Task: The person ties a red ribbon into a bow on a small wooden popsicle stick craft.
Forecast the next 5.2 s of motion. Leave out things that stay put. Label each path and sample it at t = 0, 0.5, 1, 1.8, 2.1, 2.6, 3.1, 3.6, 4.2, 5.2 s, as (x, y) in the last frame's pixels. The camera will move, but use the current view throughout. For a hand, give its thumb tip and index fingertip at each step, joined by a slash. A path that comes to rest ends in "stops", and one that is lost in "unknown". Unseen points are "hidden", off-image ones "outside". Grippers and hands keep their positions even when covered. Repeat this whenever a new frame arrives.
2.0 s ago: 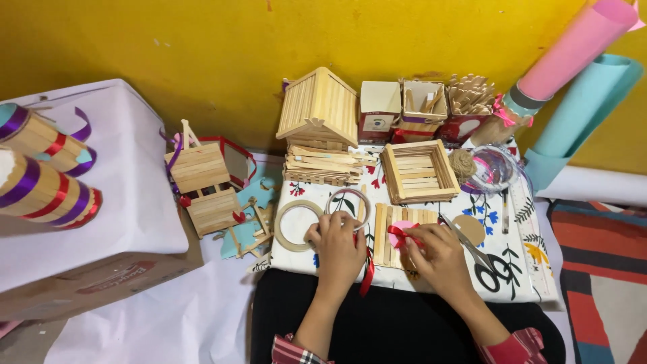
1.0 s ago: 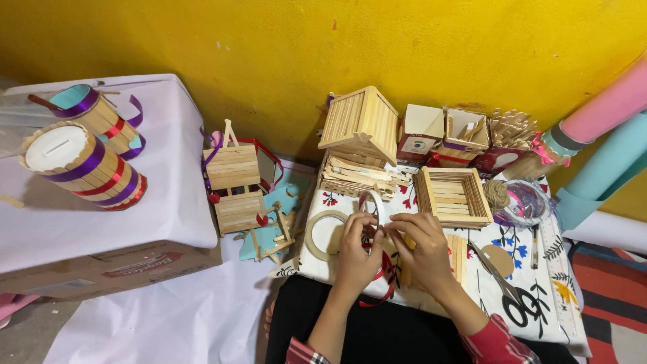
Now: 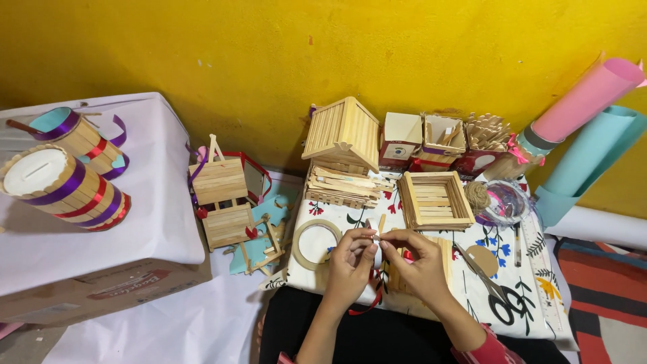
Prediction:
white double-sided tape roll: (375, 248) (402, 266) (455, 281) (486, 281) (503, 295) (501, 292) (497, 284) (506, 286) (373, 221) (366, 225)
black-handled scissors: (488, 283) (488, 283) (500, 280) (534, 323) (540, 325) (539, 319) (521, 288) (508, 285) stops
red ribbon bow: (407, 255) (407, 255) (407, 255) (407, 255) (407, 255) (407, 255) (407, 255) (407, 255) (420, 263) (422, 258)
left hand: (378, 247)/(376, 233) (404, 264)/(402, 248) (458, 277)/(458, 259) (493, 276)/(495, 261) (515, 293)/(517, 281) (512, 288)/(511, 275) (501, 282)/(501, 264) (513, 289)/(514, 268) (387, 240)/(392, 222) (432, 260)/(430, 258)
right hand: (384, 248)/(382, 238) (428, 263)/(427, 248) (516, 305)/(523, 302) (542, 363)/(572, 358) outside/(581, 362) (547, 350)/(580, 353) (533, 315)/(549, 316) (528, 283)/(530, 274) (458, 262)/(455, 243) (442, 263)/(452, 231)

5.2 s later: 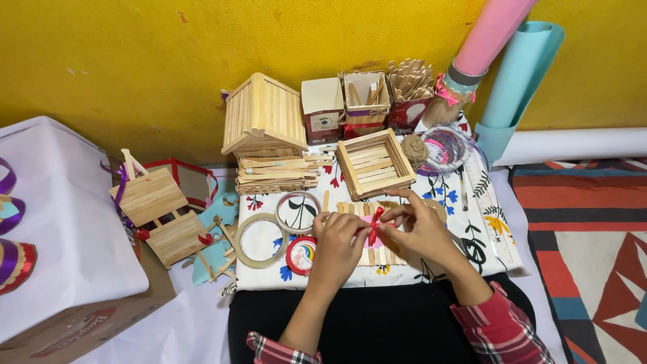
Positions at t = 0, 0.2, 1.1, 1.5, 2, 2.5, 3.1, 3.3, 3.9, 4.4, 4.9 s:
left hand: (371, 230)/(369, 228) (373, 228)/(372, 227) (381, 233)/(376, 228) (362, 220)/(366, 221) (372, 221)/(377, 225) (374, 228)/(380, 228) (377, 230)/(378, 226) (375, 226)/(379, 229) (368, 226)/(372, 235) (366, 227)/(369, 233) (364, 231)/(367, 237)
right hand: (383, 229)/(388, 195) (385, 229)/(392, 188) (377, 227)/(389, 227) (377, 228)/(382, 215) (376, 222)/(372, 223) (376, 219)/(374, 224) (374, 224)/(378, 223) (373, 225)/(377, 222) (373, 226)/(374, 230) (373, 230)/(374, 238) (376, 235)/(390, 189)

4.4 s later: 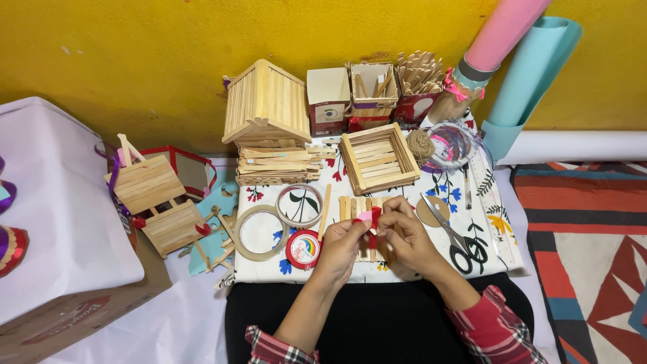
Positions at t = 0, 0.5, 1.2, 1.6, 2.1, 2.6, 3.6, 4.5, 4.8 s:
left hand: (371, 222)/(374, 228) (369, 227)/(372, 233) (374, 226)/(373, 219) (369, 221)/(369, 222) (375, 223)/(372, 224) (372, 221)/(372, 224) (375, 220)/(368, 217) (375, 221)/(372, 223) (368, 217)/(370, 222)
right hand: (378, 226)/(379, 234) (380, 230)/(397, 184) (382, 224)/(402, 186) (378, 224)/(399, 186) (380, 224)/(400, 188) (378, 226)/(400, 192) (385, 222)/(396, 193) stops

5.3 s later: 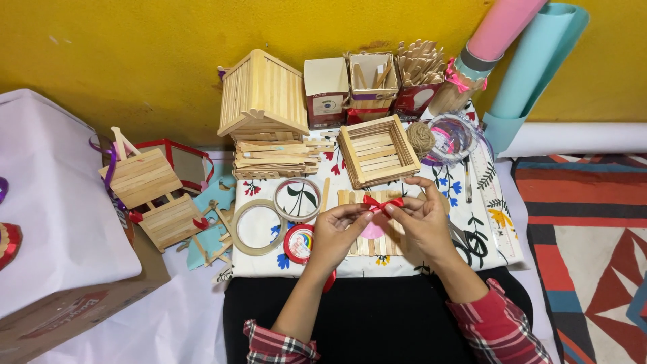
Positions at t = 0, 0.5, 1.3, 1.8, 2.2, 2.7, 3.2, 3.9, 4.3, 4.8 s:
left hand: (374, 217)/(369, 207) (372, 213)/(368, 210) (374, 215)/(374, 213) (370, 210)/(368, 206) (381, 217)/(377, 200) (365, 208)/(365, 208) (381, 222)/(376, 213) (369, 213)/(355, 192) (369, 213)/(367, 209) (366, 207)/(369, 207)
right hand: (386, 210)/(405, 179) (383, 216)/(402, 177) (379, 218)/(400, 185) (383, 214)/(401, 175) (381, 214)/(400, 187) (391, 210)/(415, 167) (379, 219)/(401, 181) (392, 207)/(418, 177) (402, 200)/(415, 178) (384, 209)/(384, 210)

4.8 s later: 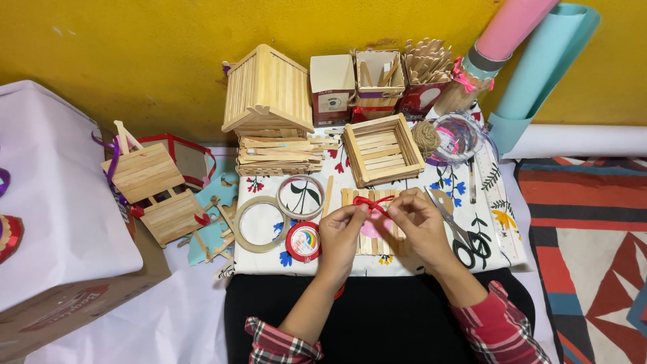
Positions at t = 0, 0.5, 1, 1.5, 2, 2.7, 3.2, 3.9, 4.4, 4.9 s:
red ribbon bow: (373, 204) (376, 208) (374, 204) (378, 205) (381, 205) (383, 212) stops
left hand: (368, 206)/(371, 206) (379, 212)/(371, 202) (370, 205)/(375, 211) (378, 209)/(382, 213) (387, 213)/(385, 211) (384, 216)/(383, 218) (384, 220)/(384, 215) (387, 225)/(385, 224) (391, 218)/(390, 214) (385, 220)/(384, 219)
right hand: (386, 208)/(387, 209) (384, 214)/(384, 214) (386, 212)/(386, 218) (388, 209)/(383, 218) (382, 212)/(386, 216) (387, 216)/(412, 189) (390, 212)/(399, 202) (392, 217)/(402, 196) (388, 216)/(395, 199) (388, 214)/(384, 214)

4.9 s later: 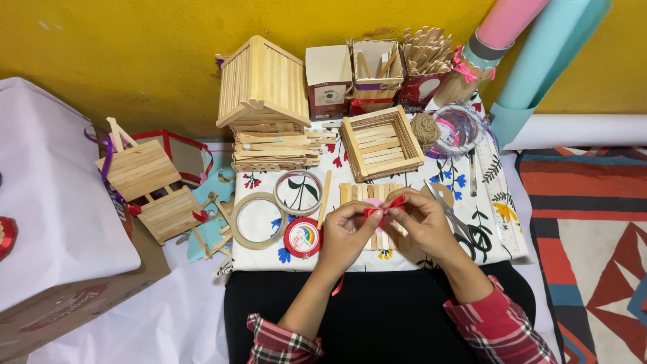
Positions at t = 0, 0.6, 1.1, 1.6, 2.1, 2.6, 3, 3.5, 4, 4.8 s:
right hand: (386, 210)/(383, 209) (379, 213)/(379, 209) (381, 213)/(379, 207) (381, 214)/(379, 209) (382, 214)/(379, 210) (387, 216)/(400, 189) (390, 215)/(405, 195) (381, 212)/(379, 207) stops

